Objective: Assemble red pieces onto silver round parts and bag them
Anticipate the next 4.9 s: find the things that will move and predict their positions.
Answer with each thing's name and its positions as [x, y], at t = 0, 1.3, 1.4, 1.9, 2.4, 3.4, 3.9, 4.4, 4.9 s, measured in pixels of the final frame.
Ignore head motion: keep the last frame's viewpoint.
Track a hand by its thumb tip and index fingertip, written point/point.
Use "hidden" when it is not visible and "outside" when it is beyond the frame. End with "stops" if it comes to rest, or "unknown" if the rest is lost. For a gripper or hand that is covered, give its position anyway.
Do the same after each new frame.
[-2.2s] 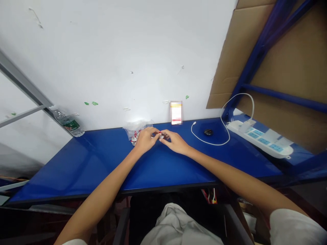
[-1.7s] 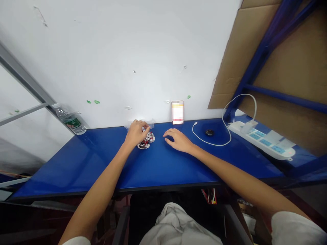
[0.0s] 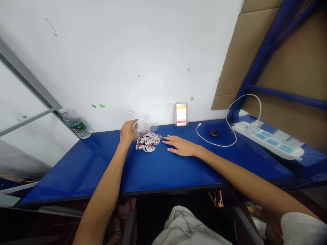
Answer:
small clear zip bag: [144, 122] [169, 136] [169, 135] [170, 136] [170, 137] [169, 135] [167, 137] stops
silver round part with red piece: hidden hidden [158, 129] [165, 134] [170, 135] [174, 137] stops
silver round part with red piece: hidden hidden hidden hidden hidden hidden hidden [156, 126] [164, 137]
left hand: [137, 124]/[138, 120] [160, 133]/[161, 134] [158, 128]/[159, 129] [166, 132]/[162, 131] [171, 134]/[166, 133] [146, 128]/[148, 128] [152, 134]/[152, 135] [157, 129]/[157, 126] [163, 137]/[170, 139]
right hand: [167, 151]/[161, 144] [173, 142]/[172, 134] [173, 142]/[172, 134] [173, 140]/[172, 132] [170, 141]/[169, 133] [173, 140]/[171, 133] [171, 142]/[168, 135] stops

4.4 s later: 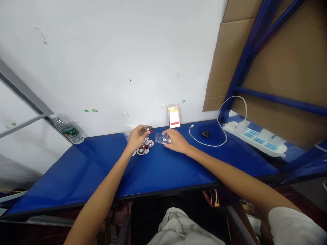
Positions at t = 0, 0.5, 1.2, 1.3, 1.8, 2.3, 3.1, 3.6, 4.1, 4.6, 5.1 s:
silver round part with red piece: [149, 129] [157, 139] [164, 140] [164, 140] [164, 141] hidden hidden hidden hidden hidden hidden
left hand: [150, 132]/[150, 129] [156, 140]/[162, 142] [162, 141]/[164, 139] [162, 141]/[162, 139] [162, 142]/[163, 140] [163, 140]/[166, 138] [137, 133]/[140, 132] [141, 136]/[142, 135] [143, 136]/[140, 138] [142, 130]/[142, 133] [138, 125]/[135, 128]
right hand: [166, 143]/[163, 135] [165, 145]/[162, 137] [164, 145]/[161, 137] [164, 146]/[161, 137] [164, 146]/[161, 137] [164, 144]/[161, 137] [164, 147]/[161, 139] [166, 145]/[162, 136] [170, 145]/[166, 139] [164, 145]/[162, 131] [149, 130]/[152, 130]

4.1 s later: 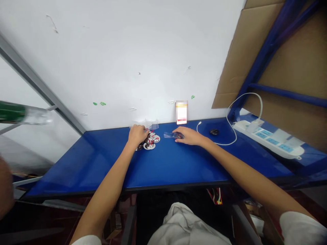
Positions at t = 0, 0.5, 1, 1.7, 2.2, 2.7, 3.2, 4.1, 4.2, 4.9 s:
small clear zip bag: [153, 125] [153, 125] [152, 126] [164, 128] [165, 137] [165, 137] [165, 137] [167, 135] [167, 138] [165, 131]
silver round part with red piece: hidden [144, 126] [143, 124] [155, 119] [156, 124] [158, 129] [160, 134] [167, 138] [168, 140] [172, 134]
left hand: [149, 131]/[147, 133] [149, 125]/[148, 128] [145, 120]/[142, 122] [154, 120]/[154, 117] [167, 131]/[168, 129] [165, 131]/[168, 129] [165, 131]/[167, 130] [165, 134]/[167, 123] [167, 136]/[168, 132] [152, 130]/[156, 126]
right hand: [176, 141]/[172, 135] [171, 140]/[169, 127] [155, 125]/[158, 125] [172, 127]/[170, 125] [167, 132]/[166, 127] [168, 135]/[166, 128] [170, 133]/[165, 131] [171, 131]/[166, 129] [170, 131]/[166, 129] [168, 141]/[168, 137]

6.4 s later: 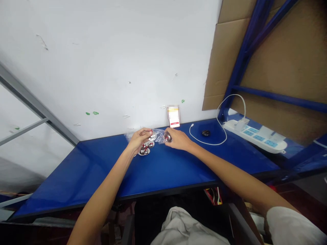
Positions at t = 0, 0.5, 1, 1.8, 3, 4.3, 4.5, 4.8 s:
silver round part with red piece: [153, 137] [156, 137] [158, 137] [163, 140] hidden hidden hidden hidden
left hand: [153, 133]/[151, 132] [155, 134]/[153, 133] [154, 135]/[153, 133] [160, 136]/[155, 135] [155, 133]/[155, 128] [156, 135]/[159, 135] [158, 134]/[160, 135] [159, 136]/[160, 136]
right hand: [166, 143]/[165, 135] [165, 143]/[164, 134] [165, 143]/[164, 134] [162, 144]/[162, 137] [161, 134]/[161, 133] [161, 137]/[160, 131] [162, 135]/[162, 137] [161, 137]/[159, 136]

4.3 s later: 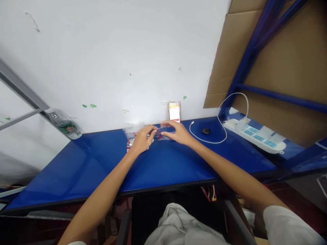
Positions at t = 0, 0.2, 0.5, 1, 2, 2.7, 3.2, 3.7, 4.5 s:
small clear zip bag: hidden hidden hidden hidden [164, 139] [172, 138] [175, 144] [174, 140] [174, 137]
small clear zip bag: [161, 133] [161, 136] [161, 138] [164, 138] [150, 127] [150, 128] [154, 131] [154, 132] [156, 133]
left hand: [156, 130]/[159, 131] [158, 130]/[160, 130] [159, 132]/[160, 132] [160, 132]/[161, 134] [146, 125]/[147, 127] [146, 125]/[147, 128] [151, 128]/[152, 131] [152, 129]/[152, 132] [154, 131]/[154, 135]
right hand: [161, 133]/[160, 126] [162, 131]/[162, 133] [161, 133]/[159, 131] [164, 130]/[163, 132] [167, 140]/[165, 137] [174, 136]/[174, 140] [175, 152]/[174, 147] [176, 139]/[175, 142] [180, 147]/[178, 146]

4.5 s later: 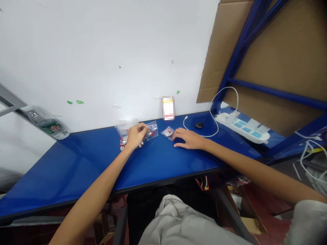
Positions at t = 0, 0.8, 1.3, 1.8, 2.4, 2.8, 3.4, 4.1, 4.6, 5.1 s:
small clear zip bag: [169, 133] [157, 125] stops
small clear zip bag: [150, 130] [147, 122] [148, 122] [148, 124] [149, 124] [150, 124] hidden hidden [148, 125] [148, 124]
left hand: [148, 128]/[148, 131] [145, 120]/[145, 120] [145, 118]/[145, 123] [145, 122]/[145, 123] [144, 116]/[143, 118] [148, 121]/[150, 121] [154, 127]/[155, 125] [155, 129]/[155, 127] [146, 122]/[147, 121] [121, 122]/[123, 121]
right hand: [175, 143]/[173, 142] [155, 119]/[152, 118] [154, 120]/[151, 118] [152, 122]/[152, 122] [153, 126]/[151, 120] [154, 121]/[153, 118] [152, 119]/[150, 115] [154, 119]/[153, 118] [153, 120]/[153, 120] [160, 131]/[156, 132]

